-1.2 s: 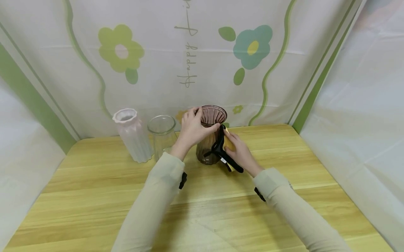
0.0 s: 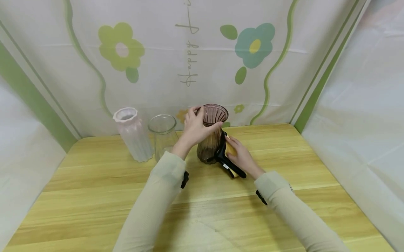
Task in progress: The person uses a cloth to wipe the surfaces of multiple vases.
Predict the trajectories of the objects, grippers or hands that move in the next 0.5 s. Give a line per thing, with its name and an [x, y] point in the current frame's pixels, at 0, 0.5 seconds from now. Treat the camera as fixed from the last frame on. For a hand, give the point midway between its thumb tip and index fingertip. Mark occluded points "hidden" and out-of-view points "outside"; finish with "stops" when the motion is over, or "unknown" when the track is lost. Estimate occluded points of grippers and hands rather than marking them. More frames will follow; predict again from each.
yellow cloth with black trim: [225, 155] [224, 143]
right hand: [226, 145] [227, 130]

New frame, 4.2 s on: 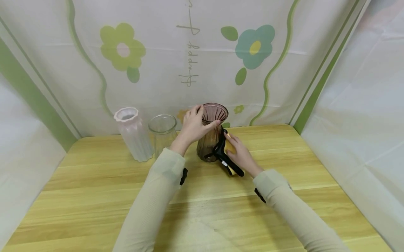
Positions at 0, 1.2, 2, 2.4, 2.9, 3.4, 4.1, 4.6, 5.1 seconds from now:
yellow cloth with black trim: [223, 153] [226, 153] [225, 135] [222, 143] [223, 150] [222, 148] [223, 142] [224, 146] [226, 143]
right hand: [225, 142] [226, 144] [228, 124] [224, 130] [225, 139] [225, 136] [225, 129] [226, 134] [230, 133]

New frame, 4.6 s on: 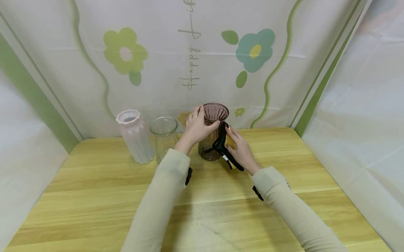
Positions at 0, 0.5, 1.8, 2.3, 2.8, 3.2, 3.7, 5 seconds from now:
clear glass vase: [166, 138] [166, 138] [166, 138] [166, 138] [170, 143] [172, 144] [178, 147] [186, 154]
yellow cloth with black trim: [224, 148] [227, 146] [230, 146] [227, 153] [223, 160] [219, 164] [212, 161] [202, 159]
right hand: [227, 136] [230, 135] [234, 137] [230, 145] [225, 150] [219, 154] [214, 151] [201, 154]

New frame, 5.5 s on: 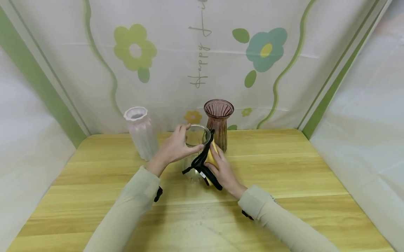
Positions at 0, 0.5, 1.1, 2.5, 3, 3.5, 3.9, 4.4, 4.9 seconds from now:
yellow cloth with black trim: [206, 160] [209, 165] [212, 171] [211, 168] [208, 162] [211, 170] [209, 166] [208, 165] [210, 171]
right hand: [207, 154] [209, 157] [213, 164] [211, 159] [208, 151] [211, 160] [210, 155] [208, 156] [210, 162]

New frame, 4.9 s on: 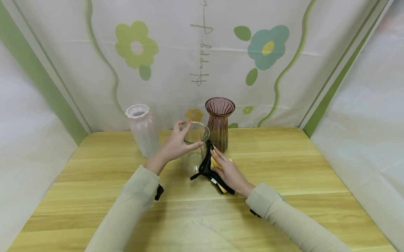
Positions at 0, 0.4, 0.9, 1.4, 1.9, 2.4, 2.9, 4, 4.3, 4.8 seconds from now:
yellow cloth with black trim: [211, 169] [209, 158] [211, 165] [210, 164] [209, 159] [212, 168] [208, 160] [209, 162] [207, 156] [211, 167]
right hand: [211, 160] [210, 149] [211, 155] [211, 154] [210, 149] [213, 160] [210, 151] [210, 153] [209, 147] [211, 159]

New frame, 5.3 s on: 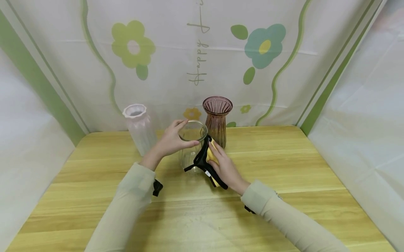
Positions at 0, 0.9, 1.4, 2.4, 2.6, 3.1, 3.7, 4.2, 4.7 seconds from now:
yellow cloth with black trim: [207, 161] [208, 165] [205, 152] [208, 165] [206, 162] [204, 156] [207, 164] [204, 156] [208, 166]

